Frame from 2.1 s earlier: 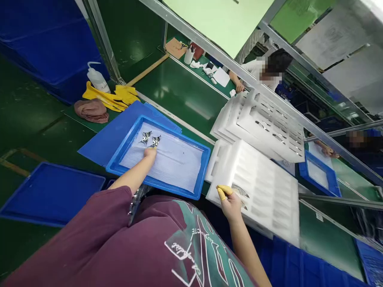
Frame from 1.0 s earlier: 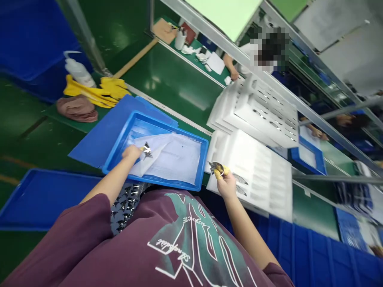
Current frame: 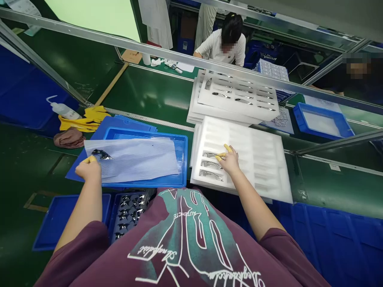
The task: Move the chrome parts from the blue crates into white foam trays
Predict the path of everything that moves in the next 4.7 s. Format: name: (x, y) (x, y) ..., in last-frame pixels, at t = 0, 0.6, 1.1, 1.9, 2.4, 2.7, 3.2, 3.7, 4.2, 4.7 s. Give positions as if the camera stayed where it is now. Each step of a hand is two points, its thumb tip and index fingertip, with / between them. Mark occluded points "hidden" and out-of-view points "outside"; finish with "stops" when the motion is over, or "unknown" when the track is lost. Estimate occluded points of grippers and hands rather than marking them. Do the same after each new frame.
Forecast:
blue plastic crate: (144, 158) (144, 158) (144, 158) (144, 158) (144, 158) (138, 160) (139, 159) (140, 159) (123, 163) (112, 211)
white liner sheet: (133, 159) (136, 157) (136, 157) (136, 157) (136, 157) (136, 158) (136, 158) (136, 159) (119, 163) (104, 221)
curved chrome part: (101, 155) (151, 148) (192, 152) (209, 147) (210, 144) (209, 146) (212, 146) (216, 147) stops
left hand: (95, 159)/(96, 161) (148, 153)/(144, 154) (186, 154)/(185, 156) (204, 147)/(201, 149) (168, 171)/(167, 169) (166, 184)/(165, 179) (143, 186)/(145, 188) (134, 183)/(134, 178) (116, 193)/(111, 191) (98, 270)/(87, 271)
right hand: (216, 156)/(216, 157) (218, 157)/(218, 159) (215, 157)/(215, 161) (217, 152)/(215, 154) (218, 147)/(217, 149) (218, 149)/(217, 150) (221, 150)/(220, 152) (225, 150)/(226, 153) (221, 158)/(224, 152) (184, 205)/(184, 178)

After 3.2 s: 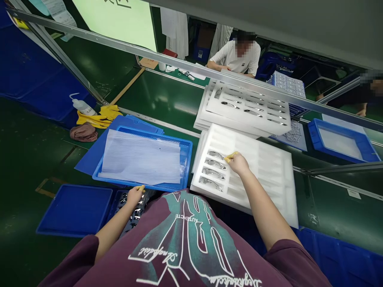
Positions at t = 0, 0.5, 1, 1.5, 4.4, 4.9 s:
blue plastic crate: (144, 159) (143, 159) (126, 162) (108, 220) hidden hidden
white liner sheet: (141, 158) (141, 158) (125, 161) (103, 215) hidden hidden
left hand: (144, 186)/(145, 188) (136, 182)/(137, 177) (118, 190)/(114, 186) (91, 263)/(81, 262) unknown
right hand: (226, 159)/(225, 161) (229, 160)/(230, 163) (225, 168)/(228, 162) (181, 211)/(184, 183) unknown

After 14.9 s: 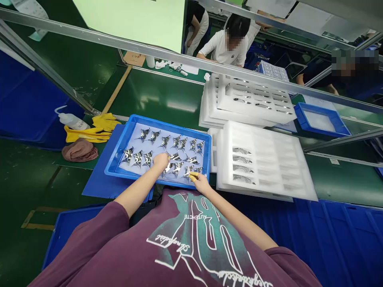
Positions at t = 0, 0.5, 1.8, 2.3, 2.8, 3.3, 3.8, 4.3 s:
curved chrome part: (174, 157) (178, 155) (227, 152) (237, 138) (230, 141) (230, 142) (230, 141) hidden
curved chrome part: (166, 168) (166, 168) hidden hidden (166, 162) (165, 156) (221, 157) (244, 161)
left hand: (167, 159)/(167, 160) (171, 157)/(171, 158) (170, 166)/(170, 163) (170, 165)/(169, 162) (168, 162)/(166, 161) (169, 153)/(167, 154) (221, 158)/(213, 159) (245, 179)/(244, 178)
right hand: (189, 177)/(187, 175) (192, 175)/(192, 174) (235, 159)/(236, 161) (250, 144)/(249, 143) (242, 145)/(240, 146) (241, 145)/(240, 147) (243, 145)/(241, 145) (240, 142)/(232, 145)

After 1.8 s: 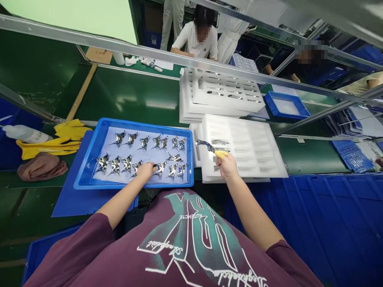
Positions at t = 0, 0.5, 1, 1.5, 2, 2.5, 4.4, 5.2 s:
curved chrome part: (206, 146) (217, 131) (212, 135) (212, 136) (212, 135) hidden (219, 134) (219, 134)
curved chrome part: hidden hidden (149, 165) (144, 159) (197, 152) (221, 153) (215, 127) (218, 127)
curved chrome part: (160, 168) (160, 168) (160, 168) (160, 168) (160, 168) (160, 168) (160, 157) (199, 144)
left hand: (154, 168)/(154, 166) (154, 168)/(153, 164) (152, 165)/(149, 164) (148, 156)/(146, 157) (196, 154)/(190, 156) (222, 170)/(222, 169) (158, 159)/(159, 159) (187, 146)/(187, 151)
right hand: (214, 152)/(216, 154) (228, 136)/(228, 135) (222, 137)/(220, 139) (221, 138)/(220, 139) (222, 138)/(221, 138) (216, 135)/(210, 139) (224, 130)/(222, 130) (208, 148)/(212, 150)

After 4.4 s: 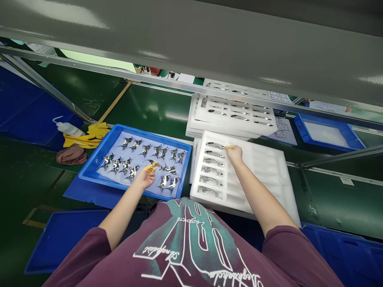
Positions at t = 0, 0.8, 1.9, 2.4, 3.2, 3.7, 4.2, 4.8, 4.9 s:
curved chrome part: (155, 165) (187, 160) (215, 138) stops
curved chrome part: (164, 182) hidden (165, 183) (162, 181) (171, 167) (216, 168) (236, 185) (230, 185) (229, 185)
curved chrome part: (169, 169) (169, 169) (169, 169) (169, 169) (170, 169) (170, 169) (171, 164) (211, 169) (218, 171)
left hand: (153, 167)/(153, 168) (178, 160)/(176, 165) (162, 178)/(160, 178) (160, 178)/(158, 177) (165, 161)/(161, 166) (165, 170)/(164, 168) (166, 169)/(162, 169) (212, 185)/(200, 186) (219, 186)/(206, 187)
right hand: (226, 151)/(224, 150) (195, 166)/(200, 170) (223, 142)/(222, 142) (223, 144)/(223, 145) (176, 173)/(179, 174) (225, 176)/(227, 178) (247, 192)/(246, 194) (242, 191)/(242, 194) (241, 191)/(240, 193)

